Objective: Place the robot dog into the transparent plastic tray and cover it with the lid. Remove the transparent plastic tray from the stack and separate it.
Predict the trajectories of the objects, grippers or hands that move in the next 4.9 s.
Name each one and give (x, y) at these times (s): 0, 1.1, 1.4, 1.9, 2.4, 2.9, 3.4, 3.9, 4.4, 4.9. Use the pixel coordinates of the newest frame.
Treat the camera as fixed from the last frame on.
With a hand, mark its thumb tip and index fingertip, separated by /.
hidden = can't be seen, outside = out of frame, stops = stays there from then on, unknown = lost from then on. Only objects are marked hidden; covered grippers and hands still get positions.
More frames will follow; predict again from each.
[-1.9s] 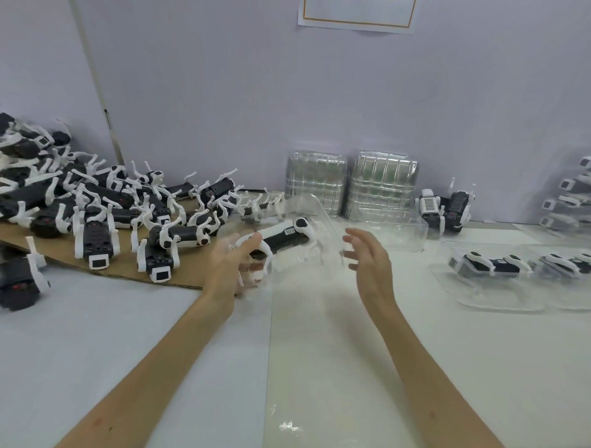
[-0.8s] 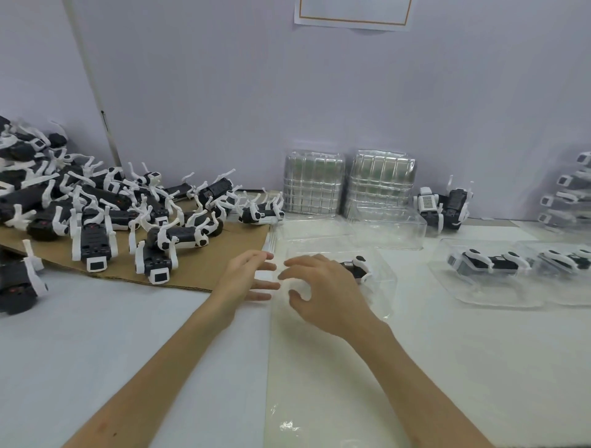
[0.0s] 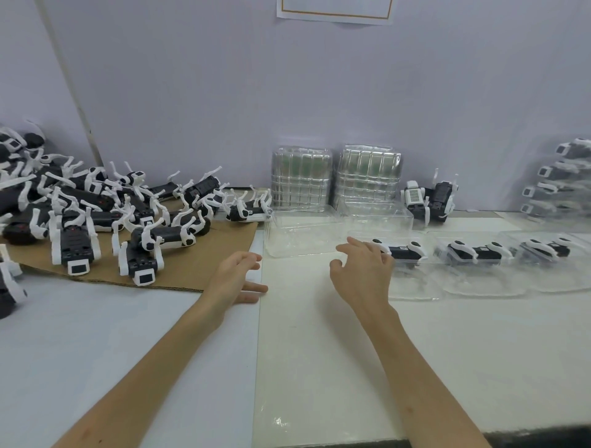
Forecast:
robot dog in clear plastic tray: (397, 256) (445, 255) (428, 255) stops
robot dog in clear plastic tray: (478, 256) (513, 253) stops
robot dog in clear plastic tray: (547, 251) (569, 250) (564, 249) hidden hidden hidden hidden hidden hidden hidden
black and white robot dog: (139, 258) (139, 258) (139, 258) (139, 258) (139, 258) (139, 258) (165, 258) (190, 242) (250, 235) (286, 214)
transparent plastic tray: (305, 236) (305, 236) (305, 236) (279, 221) (258, 233) (285, 251) (271, 266) (268, 272) stops
left hand: (253, 258)/(262, 259) (255, 255)/(263, 259) (258, 258)/(266, 259) (276, 257)/(279, 257) (269, 248)/(269, 263) (171, 244)/(148, 219) (169, 240)/(178, 234) (170, 222)/(179, 222) (215, 226)/(226, 222) (222, 224)/(241, 213)
right hand: (340, 258)/(337, 245) (405, 249)/(397, 228) (324, 243)/(318, 212) (294, 231)/(296, 227) (278, 259)/(279, 247) (309, 262)/(292, 250) (304, 263)/(288, 259) (304, 264)/(288, 254) (259, 275)/(280, 237) (289, 244)/(305, 209)

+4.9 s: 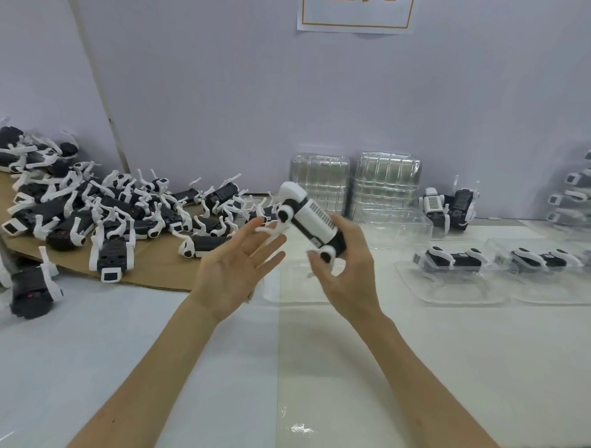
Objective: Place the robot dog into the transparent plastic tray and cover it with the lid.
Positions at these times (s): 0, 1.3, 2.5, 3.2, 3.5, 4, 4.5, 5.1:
black and white robot dog: (311, 222) (321, 259) (316, 276) (304, 252) (303, 251) (300, 250) (312, 261) (312, 264)
transparent plastic tray: (300, 275) (300, 275) (315, 293) (303, 254) (302, 253) (299, 252) (310, 262) (314, 279)
left hand: (246, 230)/(264, 220) (273, 267)/(285, 252) (280, 262)/(273, 250) (287, 255)/(269, 231) (287, 261)/(270, 252) (283, 257)/(253, 239) (276, 255)/(265, 244) (274, 251)/(272, 249)
right hand: (311, 251)/(327, 217) (333, 247)/(334, 256) (344, 261)/(351, 247) (333, 245)/(338, 228) (333, 244)/(342, 228) (331, 245)/(343, 231) (342, 251)/(352, 250) (336, 259)/(319, 259)

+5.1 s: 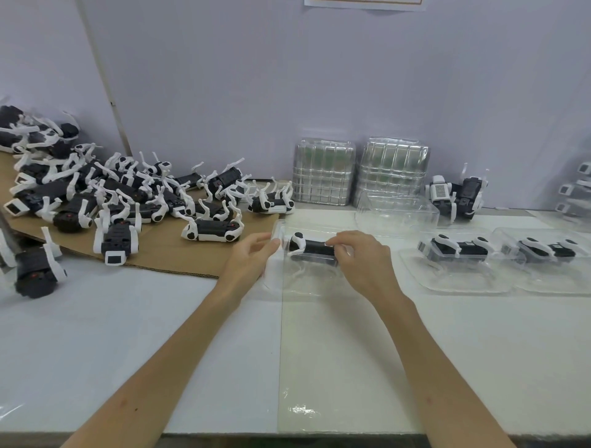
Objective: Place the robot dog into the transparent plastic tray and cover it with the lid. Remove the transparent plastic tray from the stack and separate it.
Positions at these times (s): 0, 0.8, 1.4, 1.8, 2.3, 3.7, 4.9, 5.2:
robot dog in clear plastic tray: (458, 251) (458, 251) (508, 250) (553, 250) (563, 249) stops
robot dog in clear plastic tray: (549, 252) (549, 252) (585, 250) outside hidden hidden hidden hidden
black and white robot dog: (316, 248) (380, 247) (426, 246) (474, 246) (482, 246) stops
transparent plastic tray: (319, 263) (379, 263) (427, 262) (476, 262) (482, 262) stops
transparent plastic tray: (397, 213) (397, 213) (397, 213) (397, 213) (395, 215) (283, 220) (287, 224) (292, 224)
transparent plastic tray: (397, 215) (397, 215) (397, 215) (397, 215) (395, 217) (283, 220) (288, 224) (292, 224)
left hand: (277, 236)/(275, 233) (271, 241)/(279, 234) (275, 246)/(281, 235) (277, 247)/(281, 235) (279, 249)/(279, 234) (291, 241)/(305, 242) (294, 250)/(304, 253) (292, 245)/(299, 250)
right hand: (341, 244)/(323, 244) (297, 259)/(318, 227) (355, 239)/(370, 224) (409, 238)/(410, 226) (383, 224)/(390, 201) (293, 251)/(297, 235) (287, 265)/(293, 217) (284, 263)/(296, 213)

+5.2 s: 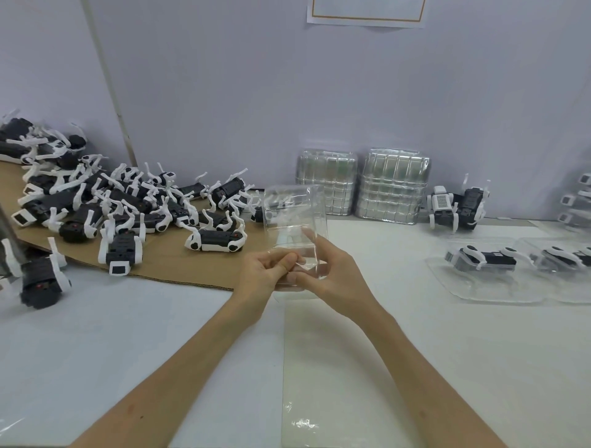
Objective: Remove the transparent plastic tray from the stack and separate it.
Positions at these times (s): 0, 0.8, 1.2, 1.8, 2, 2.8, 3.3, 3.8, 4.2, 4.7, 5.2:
black and white robot dog: (216, 238) (216, 238) (216, 238) (216, 238) (216, 238) (216, 238) (216, 238) (216, 238) (220, 240) (216, 241) (255, 242)
transparent plastic tray: (295, 236) (301, 231) (283, 233) (284, 237) (276, 231) (257, 232) (270, 242) (288, 237) (326, 239) (329, 299) (336, 301)
transparent plastic tray: (295, 236) (301, 231) (285, 237) (287, 242) (291, 247) (373, 251) (384, 226) stops
left hand: (295, 256)/(302, 261) (307, 259)/(322, 259) (290, 246)/(303, 240) (289, 247)/(291, 243) (291, 244)/(284, 248) (231, 226)/(245, 235) (223, 228)/(239, 246) (240, 239)/(249, 251) (226, 242)/(213, 224) (251, 250)/(241, 226) (248, 229)/(259, 227)
right hand: (287, 275)/(299, 224) (304, 254)/(316, 245) (295, 266)/(298, 256) (292, 267)/(299, 265) (294, 260)/(301, 261) (388, 267)/(374, 246) (369, 263)/(361, 249) (315, 253)/(311, 248) (358, 240)/(347, 241) (358, 258)/(345, 260) (391, 239)/(379, 236)

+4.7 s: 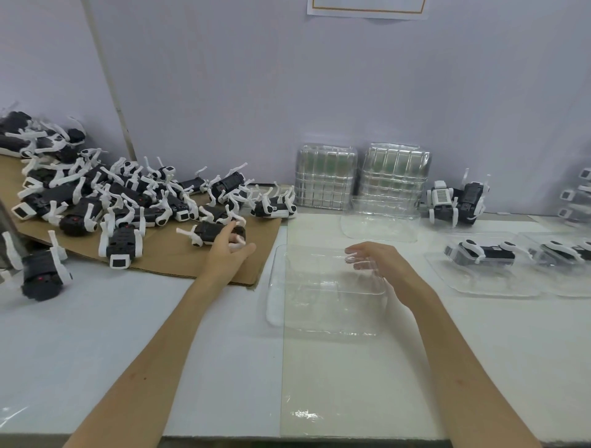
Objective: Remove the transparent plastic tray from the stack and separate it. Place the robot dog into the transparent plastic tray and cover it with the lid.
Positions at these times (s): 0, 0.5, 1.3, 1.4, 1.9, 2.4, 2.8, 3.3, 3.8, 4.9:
black and white robot dog: (216, 234) (254, 233) (309, 230) (322, 244) (365, 221) (351, 238) (332, 261) (329, 262) (327, 269) (322, 253)
transparent plastic tray: (328, 289) (335, 290) (335, 290) (335, 290) (335, 290) (335, 290) (335, 290) (335, 290) (335, 290) (323, 254)
left hand: (251, 243)/(241, 220) (248, 223)/(258, 220) (337, 269)/(354, 277) (347, 283)/(365, 293) (283, 239)/(300, 227) (288, 254)/(289, 238) (287, 253)/(298, 240) (281, 256)/(297, 244) (279, 256)/(298, 257) (277, 231)/(282, 223)
right hand: (357, 251)/(344, 254) (390, 232)/(379, 230) (345, 217)/(315, 211) (333, 233)/(304, 226) (368, 225)/(365, 211) (347, 246)/(351, 232) (335, 267)/(331, 252) (341, 276)/(330, 256) (341, 290)/(327, 264) (345, 243)/(344, 229)

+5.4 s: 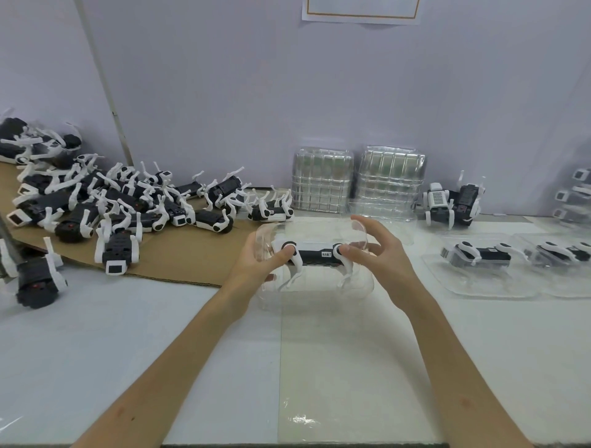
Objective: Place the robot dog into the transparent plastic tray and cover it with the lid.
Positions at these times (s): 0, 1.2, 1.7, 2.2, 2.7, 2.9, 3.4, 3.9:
black and white robot dog: (316, 256) (311, 244) (312, 243) (320, 252) (322, 264) (320, 263) (371, 252) (388, 253)
transparent plastic tray: (314, 257) (311, 247) (312, 246) (320, 252) (323, 280) (327, 279) (377, 268) (389, 267)
left hand: (291, 247)/(278, 227) (304, 258)/(274, 215) (302, 262)/(271, 218) (297, 257)/(279, 232) (295, 256)/(284, 247) (287, 251)/(280, 245) (286, 263)/(286, 250) (285, 265)/(286, 249)
right hand: (337, 247)/(347, 215) (339, 239)/(350, 228) (337, 249)/(345, 225) (342, 245)/(352, 243) (335, 259)/(322, 250) (294, 280)/(299, 273) (355, 261)/(352, 243) (309, 274)/(332, 244)

